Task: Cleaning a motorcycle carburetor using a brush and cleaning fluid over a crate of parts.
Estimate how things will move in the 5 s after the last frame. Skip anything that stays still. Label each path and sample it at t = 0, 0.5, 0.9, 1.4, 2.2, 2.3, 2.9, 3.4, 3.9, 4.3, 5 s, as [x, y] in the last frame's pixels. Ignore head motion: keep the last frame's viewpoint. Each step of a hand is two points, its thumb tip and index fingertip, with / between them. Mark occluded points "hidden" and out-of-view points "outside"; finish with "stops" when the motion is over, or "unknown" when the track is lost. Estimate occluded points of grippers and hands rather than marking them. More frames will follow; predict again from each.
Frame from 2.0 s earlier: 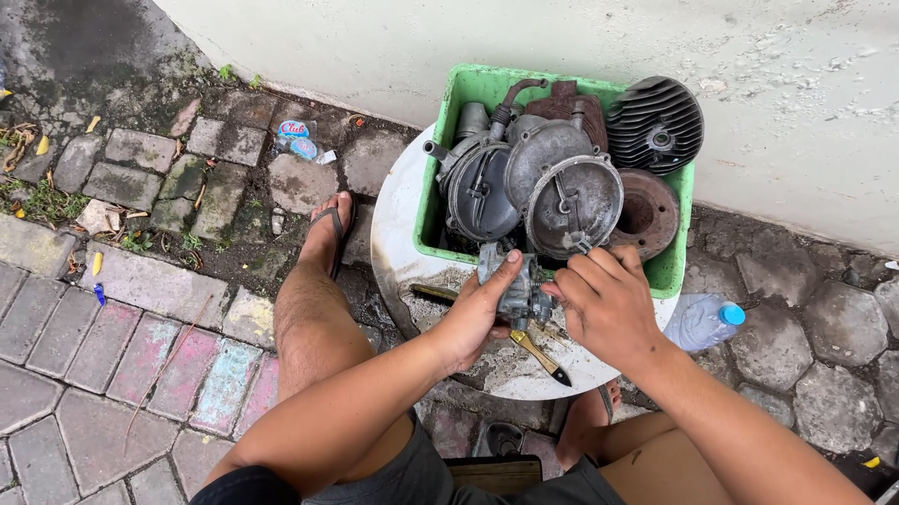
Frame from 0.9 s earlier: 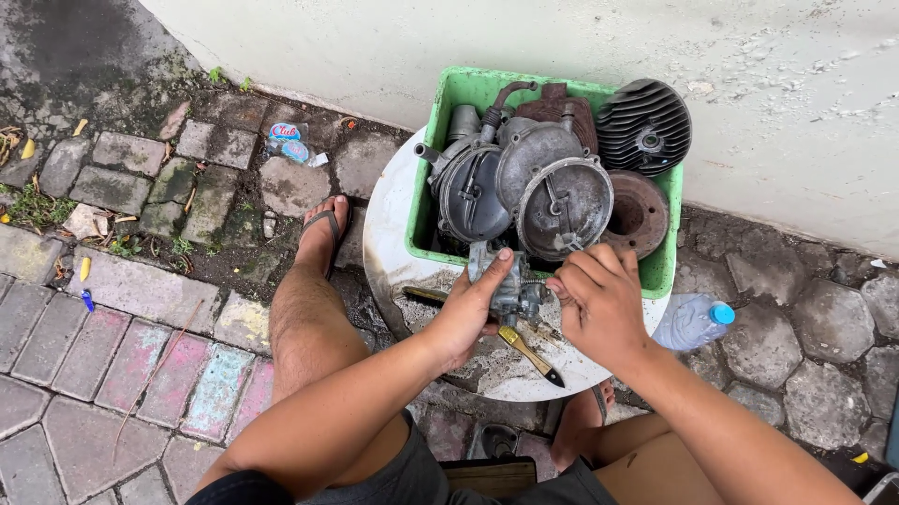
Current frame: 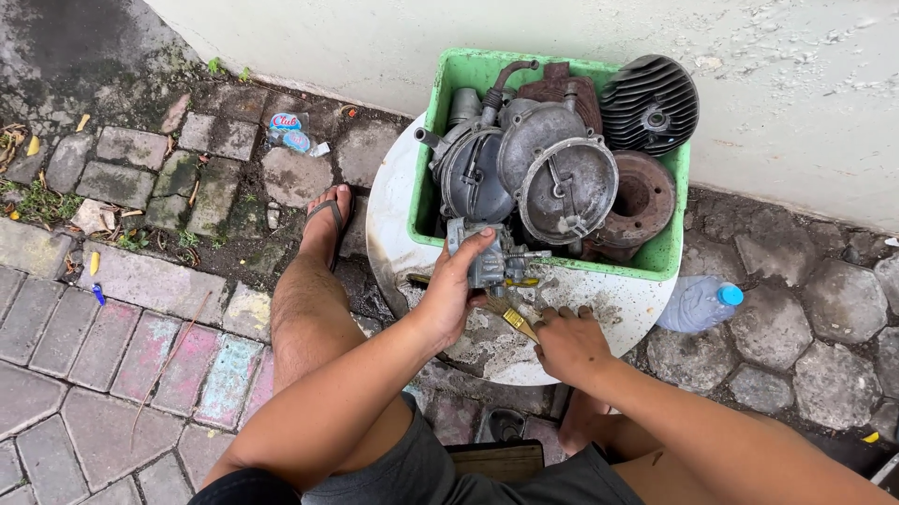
gray metal carburetor: [490, 260] [491, 267] [500, 263] [515, 280] [511, 272] [513, 274] [528, 281] [530, 302] [501, 326] [495, 341] [518, 358]
wooden paintbrush with black handle tip: [527, 330] [536, 324] [632, 279] [610, 276] [633, 261] [627, 255] [623, 267] [609, 274] [577, 330] [593, 363] [597, 376]
left hand: [498, 230]/[488, 230] [502, 245]/[490, 239] [511, 260]/[453, 242] [513, 251]/[503, 250] [504, 243]/[477, 250] [507, 241]/[477, 249] [548, 307]/[523, 256] [526, 320]/[511, 293] [509, 350]/[488, 310] [502, 361]/[479, 320] [519, 387]/[521, 333]
right hand: [540, 350]/[546, 341] [550, 347]/[558, 334] [645, 293]/[651, 277] [624, 279]/[614, 275] [633, 254]/[623, 254] [641, 255]/[626, 258] [637, 263]/[620, 261] [610, 265]/[600, 275] [567, 316]/[568, 313] [579, 358]/[586, 348] [587, 356]/[590, 342]

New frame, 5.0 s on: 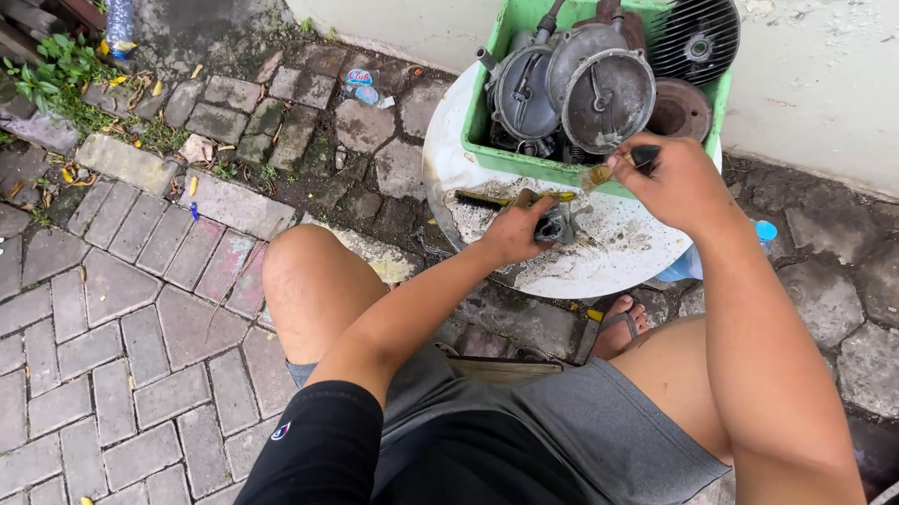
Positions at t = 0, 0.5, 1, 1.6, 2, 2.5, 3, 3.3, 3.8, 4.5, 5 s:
gray metal carburetor: [553, 224] [531, 151] [527, 146] [527, 166] [502, 159] [506, 163] [510, 173] [511, 167] [514, 180] [520, 188] [524, 196]
wooden paintbrush with black handle tip: [618, 167] [683, 98] [644, 107] [628, 103] [582, 127] [581, 134] [571, 136] [577, 137] [564, 143] [576, 149] [580, 142]
left hand: [552, 250]/[558, 203] [534, 170]/[519, 134] [546, 165]/[524, 129] [534, 187]/[519, 145] [523, 180]/[505, 138] [537, 181]/[511, 144] [523, 178]/[503, 169] [531, 188]/[515, 158] [520, 200]/[513, 170] [519, 206]/[517, 174] [519, 216]/[518, 184]
right hand: [612, 164]/[616, 163] [702, 84]/[699, 90] [670, 90]/[657, 98] [640, 88]/[631, 98] [593, 113]/[589, 123] [590, 119]/[587, 129] [572, 135]/[570, 136] [582, 131]/[580, 135] [562, 137]/[563, 143] [570, 143]/[574, 150] [579, 135]/[579, 142]

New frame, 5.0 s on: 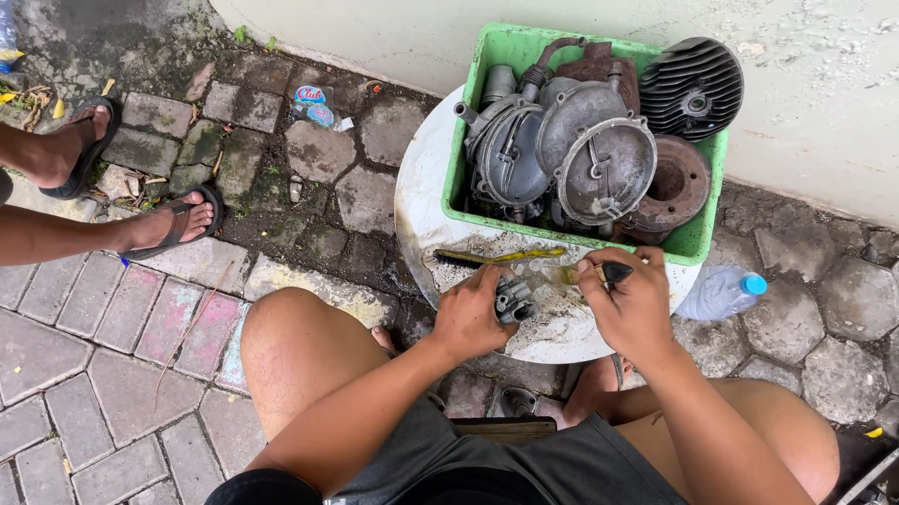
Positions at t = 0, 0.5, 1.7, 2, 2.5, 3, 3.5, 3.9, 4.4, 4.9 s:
gray metal carburetor: [514, 299] [516, 292] [526, 296] [526, 299] [526, 303] [517, 294] [508, 291] [501, 275] [495, 279] [502, 284]
wooden paintbrush with black handle tip: [584, 274] [609, 251] [604, 255] [595, 260] [588, 267] [590, 268] [597, 265] [600, 256] [578, 274] [560, 281]
left hand: [510, 325]/[505, 281] [516, 327]/[500, 280] [514, 329]/[509, 261] [512, 331]/[514, 258] [513, 333]/[511, 263] [521, 326]/[515, 260] [525, 317]/[513, 260] [518, 289]/[500, 254] [495, 258]/[489, 258] [487, 248]/[500, 261]
right hand: [583, 266]/[583, 271] [623, 235]/[612, 242] [612, 246]/[605, 245] [607, 253]/[595, 257] [594, 260]/[587, 262] [600, 254]/[588, 264] [608, 249]/[599, 259] [611, 249]/[597, 252] [582, 265]/[571, 267] [563, 279]/[559, 282]

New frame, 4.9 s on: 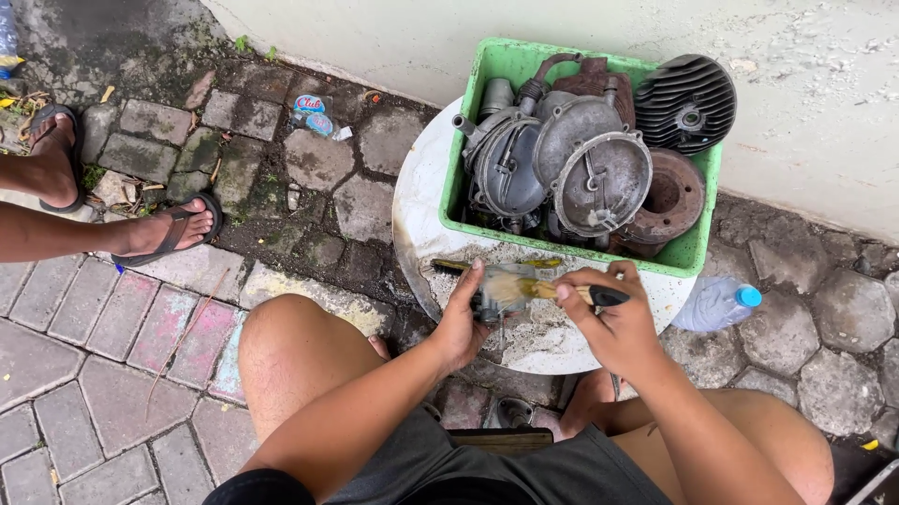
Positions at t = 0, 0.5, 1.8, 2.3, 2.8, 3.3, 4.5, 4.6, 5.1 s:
gray metal carburetor: [499, 295] [496, 293] [502, 258] [503, 226] [494, 258] [496, 266] [510, 275] stops
wooden paintbrush with black handle tip: [556, 292] [555, 288] [601, 260] [675, 207] [588, 243] [588, 254] [614, 264] [600, 260] [617, 246]
left hand: [483, 258]/[496, 271] [473, 261]/[491, 269] [498, 235]/[490, 236] [500, 202]/[498, 200] [496, 226]/[483, 231] [506, 233]/[490, 239] [507, 244]/[491, 250] stops
right hand: [559, 290]/[555, 293] [556, 289]/[554, 287] [607, 255]/[599, 254] [691, 201]/[682, 196] [588, 242]/[587, 236] [592, 248]/[590, 249] [615, 261]/[606, 259] [607, 258]/[603, 259] [615, 260]/[608, 251]

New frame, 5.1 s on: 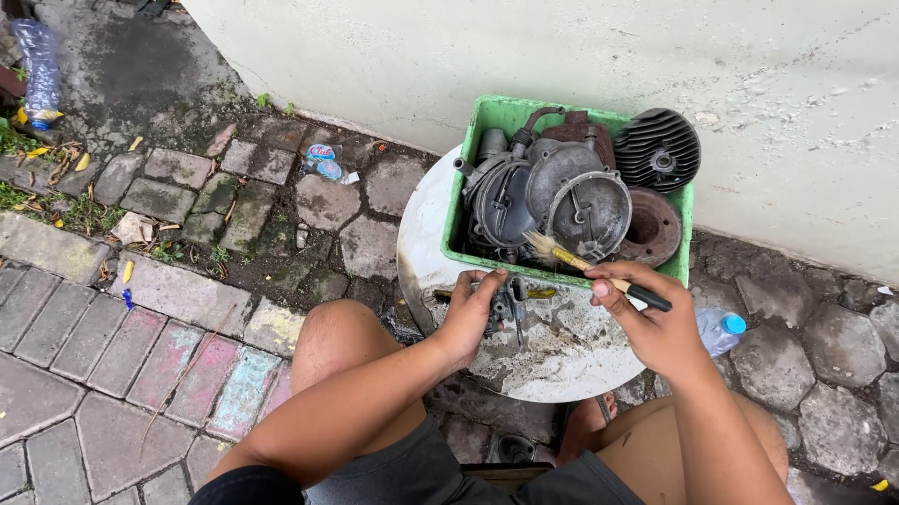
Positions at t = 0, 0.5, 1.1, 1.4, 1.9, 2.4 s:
wooden paintbrush with black handle tip: [597, 272] [582, 286] [582, 285] [601, 273] [590, 284] [598, 287]

